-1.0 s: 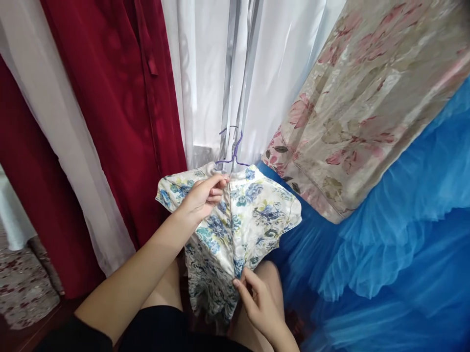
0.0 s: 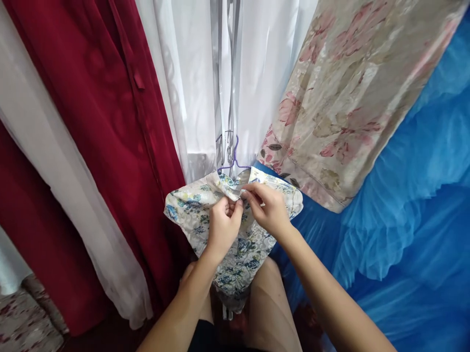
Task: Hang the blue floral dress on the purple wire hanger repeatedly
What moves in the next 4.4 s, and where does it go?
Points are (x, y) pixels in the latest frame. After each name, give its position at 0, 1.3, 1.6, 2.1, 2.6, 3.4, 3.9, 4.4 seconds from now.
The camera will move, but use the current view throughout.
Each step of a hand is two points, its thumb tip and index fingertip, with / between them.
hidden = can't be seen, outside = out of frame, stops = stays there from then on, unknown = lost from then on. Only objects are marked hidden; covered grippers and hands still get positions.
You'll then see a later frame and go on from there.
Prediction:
blue floral dress: (235, 240) (232, 244) (243, 249) (244, 283) (263, 289) (235, 232) (232, 238) (229, 244)
right hand: (246, 194)/(241, 195) (291, 195)/(295, 194) (290, 220)/(293, 221) (259, 226)/(241, 245) (292, 264)/(295, 263) (280, 194)/(282, 183) unknown

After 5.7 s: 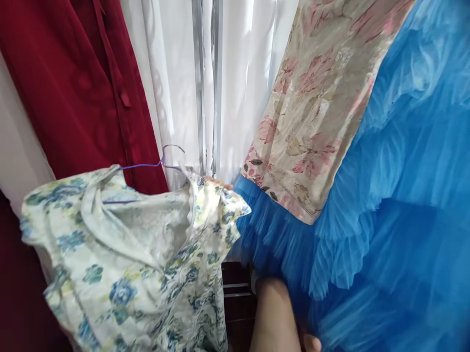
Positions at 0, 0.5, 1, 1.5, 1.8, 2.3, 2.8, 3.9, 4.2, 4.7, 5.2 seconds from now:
blue floral dress: hidden hidden (193, 267) (195, 266) (200, 261) (202, 256) (204, 248) (206, 258) (201, 253) (189, 251) (195, 253)

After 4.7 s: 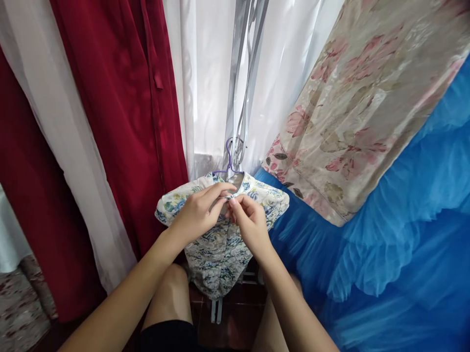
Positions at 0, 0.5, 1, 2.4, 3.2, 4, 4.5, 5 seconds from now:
blue floral dress: (222, 237) (226, 239) (217, 225) (258, 249) (228, 236) (240, 235) (182, 287) (208, 245)
purple wire hanger: (230, 171) (230, 171) (230, 171) (230, 171) (230, 171) (232, 169) (167, 203) (241, 178)
left hand: (224, 200)/(235, 191) (226, 204)/(235, 199) (161, 181)/(153, 178) (241, 244)/(230, 254) (173, 196)/(176, 191) (206, 179)/(201, 184) (185, 164)/(190, 186) unknown
right hand: (230, 202)/(229, 212) (231, 204)/(232, 215) (217, 226)/(226, 236) (280, 186)/(282, 188) (261, 188)/(261, 190) (292, 173)/(287, 179) (243, 271)/(226, 243) (274, 222)/(281, 195)

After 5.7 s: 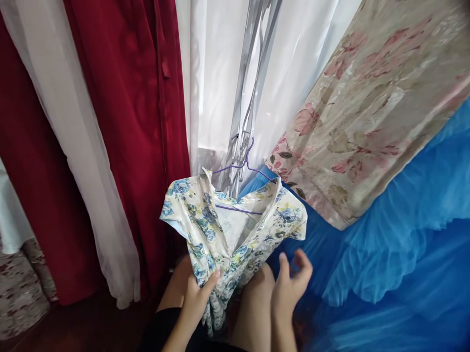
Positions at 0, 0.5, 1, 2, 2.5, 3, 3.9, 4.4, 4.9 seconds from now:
blue floral dress: (229, 240) (231, 246) (239, 229) (246, 232) (234, 220) (249, 237) (255, 305) (229, 254) (219, 231)
left hand: (220, 271)/(218, 262) (212, 272)/(205, 262) (241, 281)/(241, 283) (244, 208)/(247, 194) (184, 158)/(185, 158) (202, 225)/(202, 225) (243, 338)/(253, 332) (184, 215)/(186, 211) (204, 176)/(207, 182)
right hand: (280, 252)/(292, 245) (245, 268)/(245, 288) (242, 275)/(235, 289) (264, 192)/(254, 201) (244, 215)/(241, 226) (274, 256)/(267, 258) (287, 332)/(272, 279) (267, 212)/(264, 213) (256, 203)/(259, 215)

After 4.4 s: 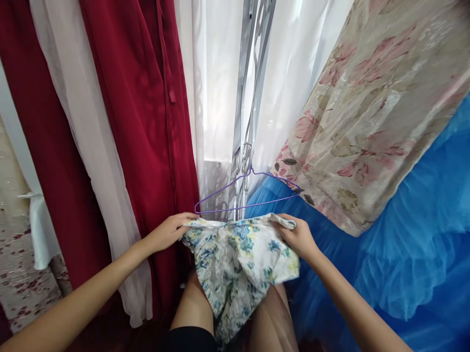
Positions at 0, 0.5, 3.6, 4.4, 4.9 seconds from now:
blue floral dress: (239, 266) (227, 243) (222, 246) (224, 244) (230, 235)
left hand: (193, 227)/(195, 223) (210, 188)/(214, 193) (211, 270)/(216, 258) (223, 286)/(219, 271) (232, 284)/(232, 287)
right hand: (275, 222)/(272, 222) (263, 213)/(267, 224) (242, 336)/(238, 323) (236, 273)/(241, 290) (232, 281)/(237, 298)

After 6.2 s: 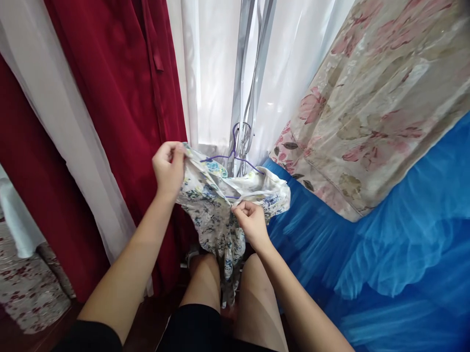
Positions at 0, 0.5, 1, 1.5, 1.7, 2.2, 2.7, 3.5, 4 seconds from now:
blue floral dress: (228, 210) (236, 248) (245, 298) (258, 240) (250, 230) (228, 224) (230, 224) (200, 273) (164, 292)
purple wire hanger: (234, 164) (234, 164) (234, 164) (234, 164) (234, 164) (234, 164) (234, 164) (161, 183) (190, 229)
left hand: (182, 144)/(185, 148) (206, 212)/(207, 214) (253, 257)/(265, 251) (236, 232)/(228, 243) (225, 213)/(222, 223) (170, 192)/(170, 192) (189, 161)/(184, 169) (180, 153)/(183, 178) (251, 197)/(245, 210)
right hand: (231, 206)/(237, 215) (235, 251)/(237, 259) (253, 270)/(251, 265) (296, 180)/(304, 184) (271, 176)/(274, 178) (270, 183)/(266, 183) (279, 185)/(278, 189) (239, 250)/(222, 223) (252, 240)/(257, 225)

